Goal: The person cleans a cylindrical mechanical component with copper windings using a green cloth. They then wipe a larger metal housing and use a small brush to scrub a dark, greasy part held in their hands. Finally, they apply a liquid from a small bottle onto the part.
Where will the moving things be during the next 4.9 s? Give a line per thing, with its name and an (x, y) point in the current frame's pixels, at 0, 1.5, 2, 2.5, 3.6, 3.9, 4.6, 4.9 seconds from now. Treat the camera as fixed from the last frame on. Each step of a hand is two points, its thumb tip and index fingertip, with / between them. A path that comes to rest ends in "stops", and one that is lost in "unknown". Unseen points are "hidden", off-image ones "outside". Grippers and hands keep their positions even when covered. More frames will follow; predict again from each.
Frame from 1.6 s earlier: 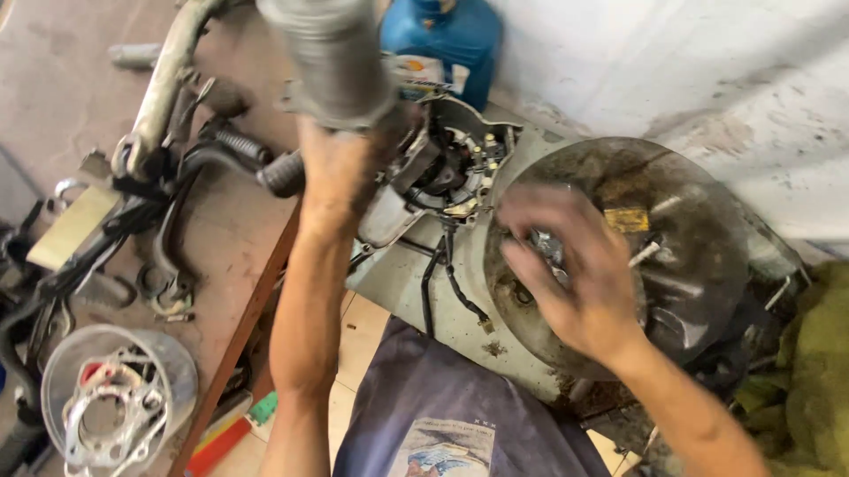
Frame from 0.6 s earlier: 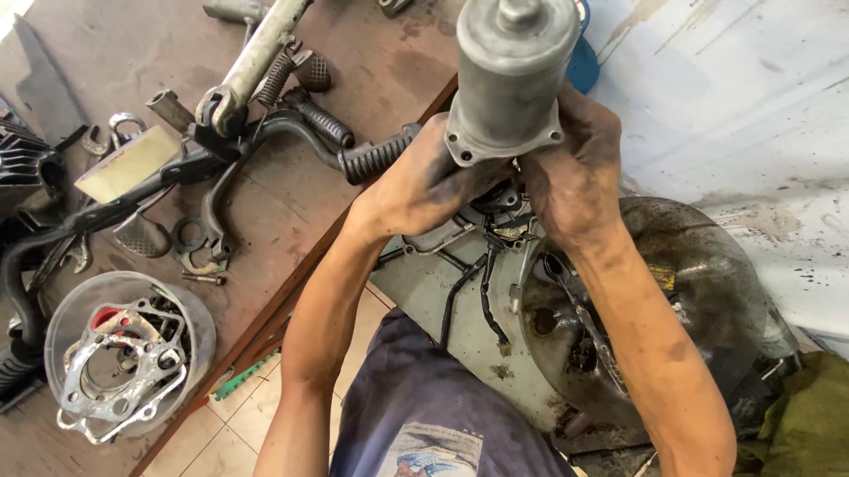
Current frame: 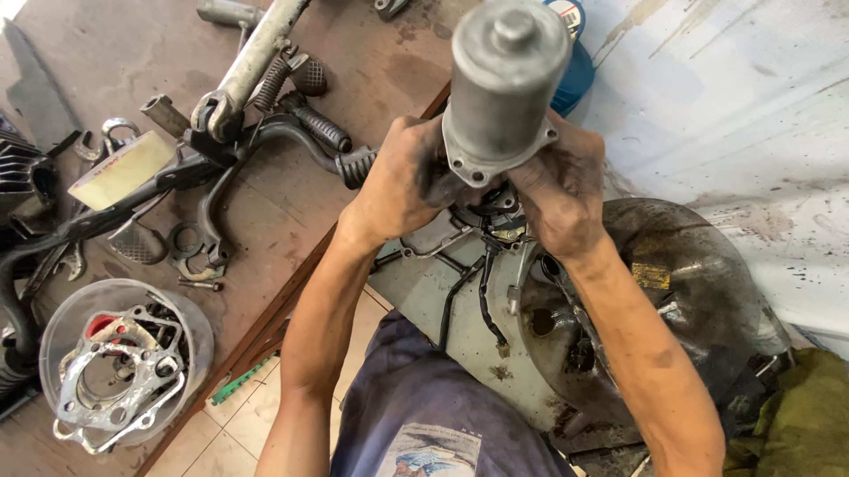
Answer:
cylindrical starter motor housing with copper armature: (501, 93) hidden hidden hidden hidden (511, 7) stops
thin brush with straight silvery handle: (651, 319) (651, 319) (651, 319) (651, 319) (651, 319) (673, 330) (644, 326) (683, 339)
left hand: (485, 170)/(484, 156) (485, 137)/(518, 143) (354, 44)/(329, 9) (429, 45)/(414, 20) (545, 303)/(575, 301) (585, 278)/(638, 278) (610, 248)/(655, 228) (730, 251)/(731, 236)

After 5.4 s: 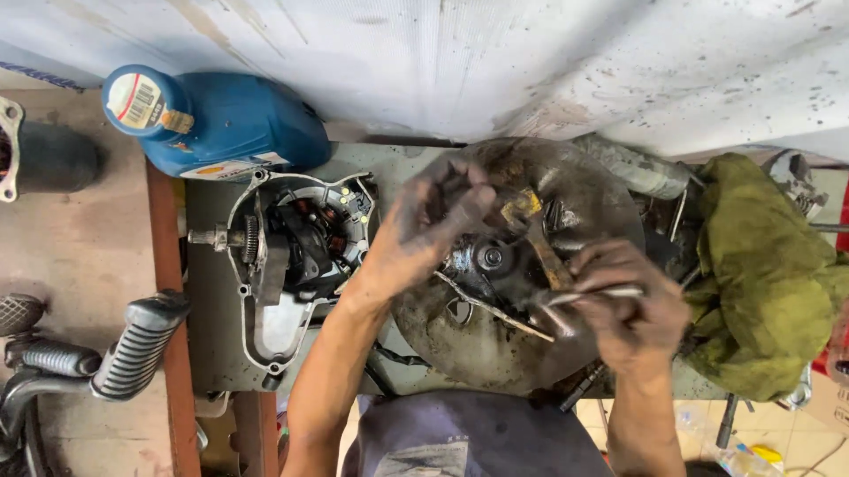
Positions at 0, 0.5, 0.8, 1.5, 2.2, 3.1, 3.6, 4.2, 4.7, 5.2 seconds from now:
small dark greasy round motor part: (448, 199) (495, 211) (473, 228) (442, 197) (433, 226) (457, 254) (477, 287) (481, 275) (447, 275) (447, 278)
dirty white toothbrush: (494, 310) (494, 310) (494, 310) (494, 310) (487, 314) (568, 307) (560, 318) (557, 313) (545, 290) (568, 297)
thin brush with straight silvery handle: (594, 294) (706, 317) (682, 330) (489, 293) hidden (525, 311) stops
left hand: (492, 206)/(487, 206) (497, 219)/(513, 165) (477, 210)/(513, 216) (488, 223)/(468, 159) (471, 204)/(454, 189) (438, 262)/(480, 234) (489, 307)/(499, 251) (479, 313)/(494, 243) (477, 305)/(467, 241) (468, 310)/(462, 244)
right hand: (571, 297)/(581, 276) (729, 344)/(702, 287) (651, 337)/(679, 301) (518, 304)/(523, 285) (498, 330)/(504, 309) (602, 322)/(602, 301) (579, 337)/(582, 319) (602, 326)/(603, 309) (572, 308)/(574, 290) (587, 322)/(589, 304)

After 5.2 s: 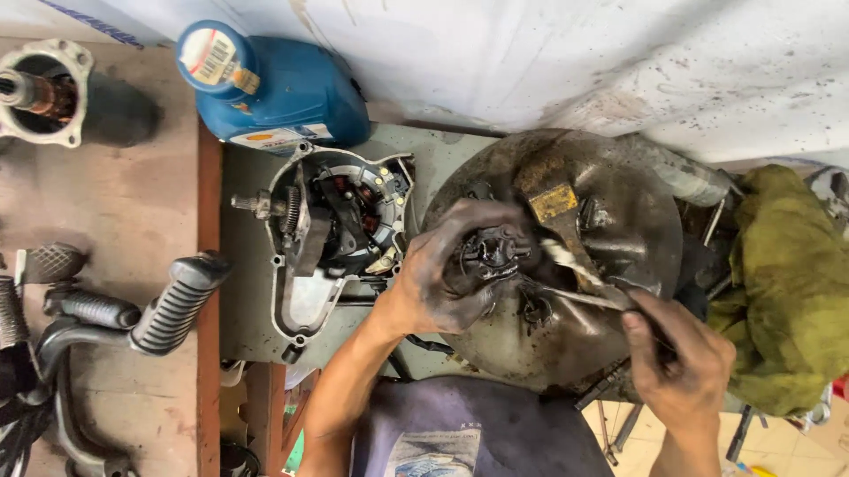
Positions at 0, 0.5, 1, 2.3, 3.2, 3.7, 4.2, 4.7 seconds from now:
small dark greasy round motor part: (491, 256) (513, 276) (525, 281) (486, 298) (501, 290) (513, 273) (500, 262) (510, 268)
dirty white toothbrush: (604, 288) (593, 293) (606, 277) hidden (574, 319) (594, 316) (602, 303) (576, 317)
left hand: (509, 291)/(513, 221) (508, 315)/(537, 221) (502, 310)/(551, 217) (434, 313)/(501, 261) (499, 326)/(532, 237) (506, 315)/(528, 231) (497, 299)/(505, 214) (507, 307)/(510, 224)
right hand: (623, 315)/(628, 297) (630, 311)/(638, 290) (627, 307)/(631, 288) (546, 311)/(544, 287) (603, 345)/(605, 325) (642, 329)/(645, 311) (628, 331)/(629, 309) (599, 345)/(603, 325)

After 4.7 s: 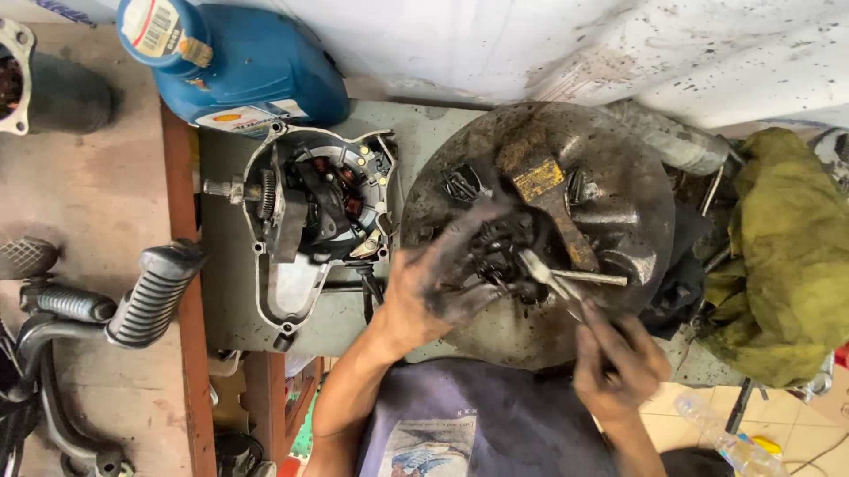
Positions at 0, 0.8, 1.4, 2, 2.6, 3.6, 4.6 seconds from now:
small dark greasy round motor part: (496, 252) (449, 242) (481, 208) (479, 246) (473, 258) (459, 246) (474, 250)
dirty white toothbrush: (568, 299) (566, 260) (595, 279) (560, 270) (552, 277) (584, 302) (570, 279)
left hand: (495, 293)/(495, 206) (473, 265)/(446, 196) (479, 250)/(462, 167) (460, 274)/(490, 215) (497, 274)/(493, 222) (489, 265)/(481, 201) (499, 277)/(489, 205)
right hand: (593, 327)/(597, 307) (598, 304)/(595, 280) (597, 320)/(594, 297) (588, 317)/(590, 293) (574, 312)/(578, 282) (612, 329)/(611, 308) (626, 314)/(626, 292)

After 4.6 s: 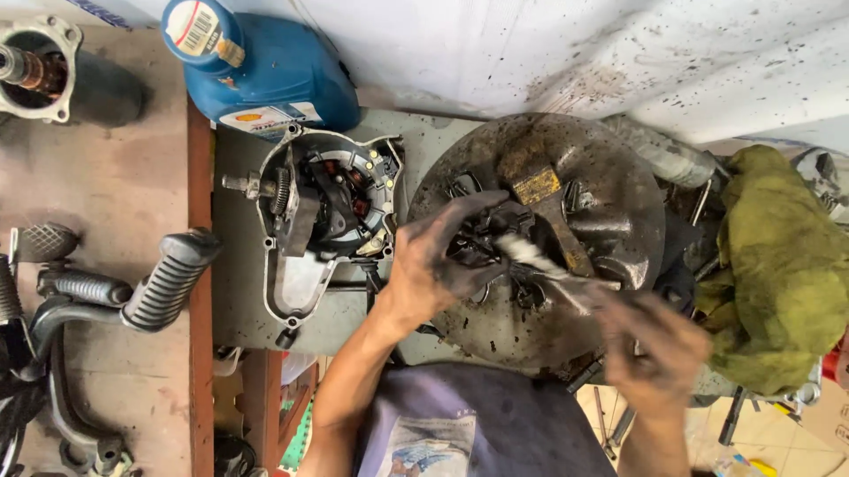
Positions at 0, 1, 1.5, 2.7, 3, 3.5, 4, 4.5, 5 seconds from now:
small dark greasy round motor part: (480, 240) (490, 250) (467, 244) (467, 252) (466, 255) (462, 249) (463, 239) (474, 243) (470, 253)
dirty white toothbrush: (568, 278) (560, 267) (605, 247) (561, 264) (562, 266) (600, 263) (564, 277) (576, 265) (590, 254)
left hand: (502, 267)/(495, 197) (503, 274)/(496, 205) (493, 259)/(478, 201) (486, 273)/(489, 199) (491, 273)/(487, 203) (476, 263)/(470, 202) (482, 258)/(470, 202) (488, 268)/(479, 211) (489, 274)/(481, 215)
right hand: (621, 311)/(621, 290) (590, 298)/(588, 277) (628, 290)/(633, 268) (623, 290)/(614, 272) (630, 294)/(618, 276) (640, 301)/(634, 279) (609, 298)/(603, 281) (616, 286)/(616, 267) (635, 280)/(636, 264)

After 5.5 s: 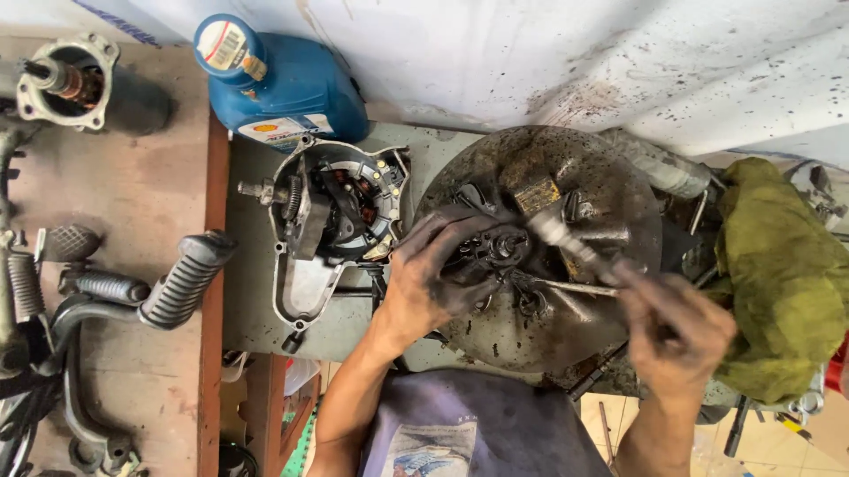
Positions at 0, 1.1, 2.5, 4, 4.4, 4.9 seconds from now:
small dark greasy round motor part: (478, 256) (477, 251) (493, 251) (470, 239) (480, 259) (485, 271)
dirty white toothbrush: (594, 261) (537, 296) (584, 284) (581, 297) (617, 277) (571, 294)
left hand: (492, 282)/(486, 219) (489, 267)/(494, 215) (507, 275)/(509, 229) (446, 258)/(483, 210) (489, 287)/(488, 230) (494, 289)/(502, 268)
right hand: (631, 288)/(629, 275) (554, 313)/(542, 291) (605, 311)/(613, 292) (611, 323)/(613, 309) (644, 318)/(646, 302) (606, 330)/(610, 308)

